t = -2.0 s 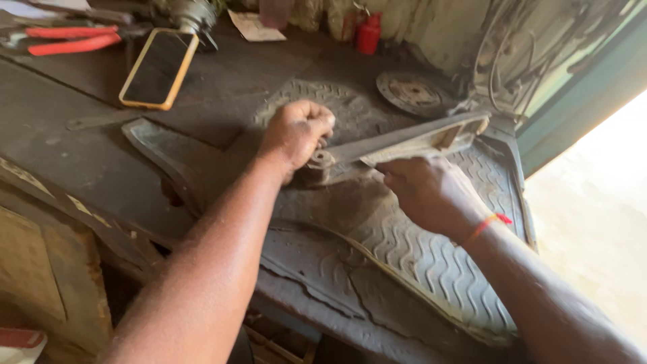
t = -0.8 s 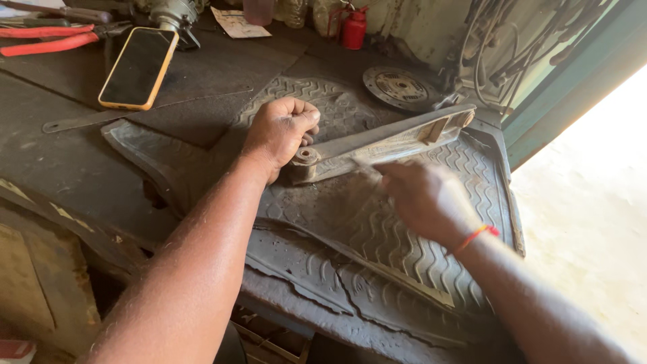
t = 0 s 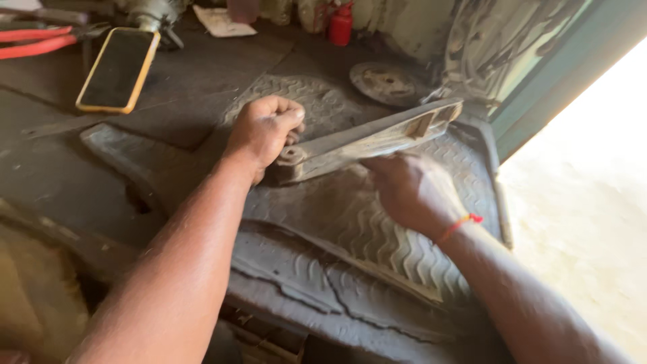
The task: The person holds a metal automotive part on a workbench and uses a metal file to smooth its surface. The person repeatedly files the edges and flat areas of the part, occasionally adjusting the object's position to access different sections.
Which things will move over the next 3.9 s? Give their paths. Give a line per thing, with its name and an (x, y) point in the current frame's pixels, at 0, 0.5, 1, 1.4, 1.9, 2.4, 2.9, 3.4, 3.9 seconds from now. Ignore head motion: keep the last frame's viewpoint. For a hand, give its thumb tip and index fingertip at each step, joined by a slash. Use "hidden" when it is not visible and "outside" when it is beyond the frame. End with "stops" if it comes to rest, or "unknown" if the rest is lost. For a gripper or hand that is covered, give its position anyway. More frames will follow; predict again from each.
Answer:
flat metal file blade: (354, 160) (406, 147) (382, 150) (354, 169) (346, 168) (342, 171) (356, 170) (395, 152) (346, 174)
left hand: (300, 111)/(303, 118) (302, 112)/(304, 118) (307, 113)/(308, 118) (307, 113)/(309, 118) (308, 114)/(309, 120) (308, 113)/(310, 119) (303, 112)/(305, 119) (328, 144)/(319, 141) (318, 141)/(312, 138)
right hand: (376, 179)/(365, 167) (417, 162)/(414, 139) (387, 166)/(382, 156) (362, 185)/(352, 167) (351, 184)/(341, 168) (353, 183)/(341, 165) (363, 181)/(352, 160) (405, 161)/(401, 142) (364, 183)/(349, 155)

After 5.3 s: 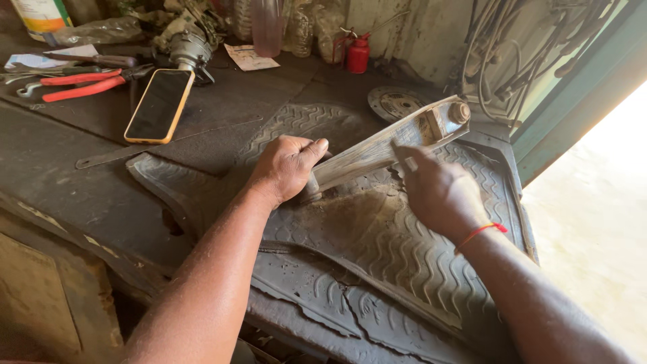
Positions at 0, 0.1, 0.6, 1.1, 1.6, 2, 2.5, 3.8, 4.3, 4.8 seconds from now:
long metal automotive arm: (384, 145) (384, 146) (398, 142) (393, 144) (386, 148) (384, 147) (383, 148) (387, 146) (389, 149) (392, 142)
flat metal file blade: (401, 157) (397, 147) (377, 139) (382, 154) (345, 198) (338, 179) (329, 187) (312, 178) (324, 196) (326, 173)
left hand: (326, 143)/(322, 156) (328, 143)/(322, 156) (325, 136)/(319, 158) (319, 124)/(330, 151) (318, 125)/(329, 145) (321, 132)/(328, 143) stops
right hand: (402, 173)/(397, 144) (402, 167)/(400, 137) (386, 175)/(379, 136) (391, 178)/(379, 149) (354, 214)/(347, 195) (352, 202)/(348, 183) (353, 196)/(335, 182) (341, 198)/(321, 182) (346, 197)/(325, 181) (354, 184)/(344, 175)

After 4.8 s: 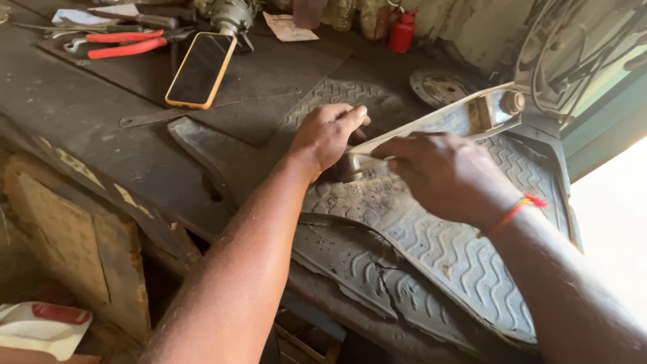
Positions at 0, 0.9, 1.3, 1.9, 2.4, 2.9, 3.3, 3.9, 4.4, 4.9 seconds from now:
long metal automotive arm: (435, 126) (444, 120) (447, 120) (431, 125) (430, 125) (459, 120) stops
flat metal file blade: (366, 154) (381, 159) (371, 152) (409, 132) (412, 174) (390, 104) (393, 108) (384, 115) (394, 105) (397, 104)
right hand: (395, 166)/(384, 157) (404, 160)/(388, 154) (402, 161)/(388, 155) (416, 161)/(413, 147) (419, 168)/(398, 149) (371, 135)/(377, 115) (375, 143)/(377, 116) (365, 145)/(366, 115) (371, 137)/(379, 112) (374, 137)/(381, 117)

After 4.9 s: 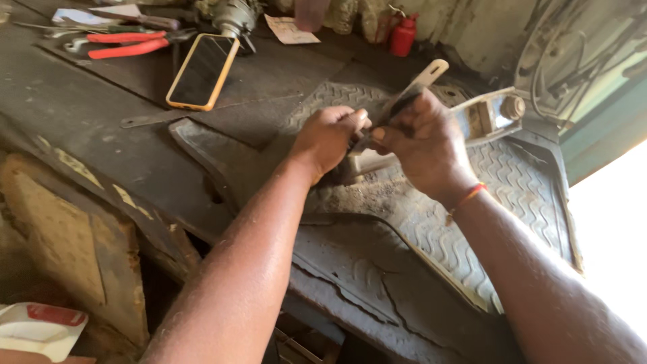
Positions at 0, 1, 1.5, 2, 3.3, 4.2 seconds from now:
long metal automotive arm: (465, 120) (453, 125) (462, 122) (457, 123) (463, 123) (465, 119)
flat metal file blade: (400, 105) (362, 119) (382, 107) (390, 120) (401, 156) (404, 138)
left hand: (361, 114)/(366, 131) (363, 119)/(366, 124) (361, 119)/(368, 125) (358, 121)/(366, 124) stops
right hand: (377, 138)/(384, 118) (357, 142)/(363, 121) (363, 143)/(366, 121) (376, 153)/(372, 132) (378, 164)/(383, 158) (384, 152)/(399, 146)

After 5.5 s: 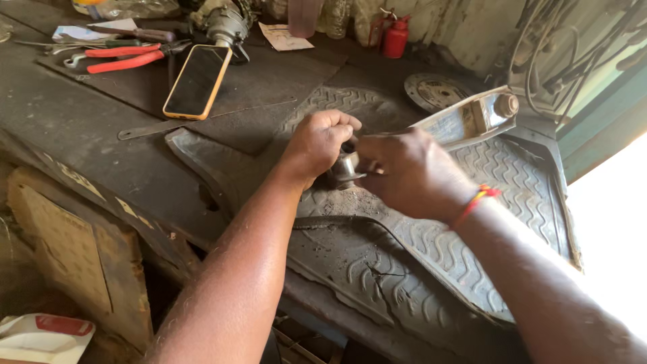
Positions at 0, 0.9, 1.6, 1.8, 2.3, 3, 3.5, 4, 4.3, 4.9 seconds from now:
long metal automotive arm: (437, 129) (452, 124) (446, 129) (444, 127) (449, 128) (444, 127) (447, 123) (442, 126) (450, 123) (399, 154)
flat metal file blade: (362, 174) (394, 146) (363, 151) (355, 150) (363, 152) (355, 152) (349, 142) (355, 148) (360, 123) (427, 111)
right hand: (363, 173)/(365, 161) (378, 159)/(381, 149) (363, 162)/(364, 152) (360, 160)/(361, 150) (362, 161)/(365, 150) (359, 163)/(358, 159) (355, 161)/(367, 152) (358, 165)/(362, 154) (366, 156)/(375, 145) (401, 138)/(405, 128)

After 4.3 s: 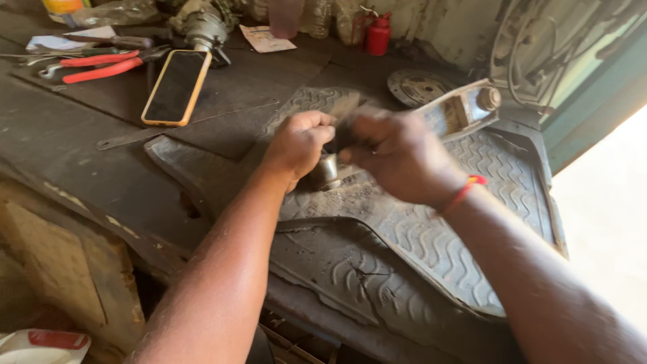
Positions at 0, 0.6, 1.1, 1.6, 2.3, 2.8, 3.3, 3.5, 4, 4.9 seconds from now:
long metal automotive arm: (435, 118) (386, 151) (382, 147) (370, 163) (402, 149) (416, 147) (414, 150) stops
flat metal file blade: (342, 121) (408, 107) (409, 121) (415, 122) (438, 142) (445, 166) (416, 195) (405, 179) (367, 186) (372, 181)
right hand: (349, 154)/(358, 142) (384, 135)/(388, 125) (391, 135)/(395, 126) (392, 133)/(396, 125) (412, 166)/(408, 152) (415, 175)/(407, 164) (454, 202)/(396, 175) (414, 207)/(407, 175) (379, 199)/(370, 181) (397, 192)/(390, 179)

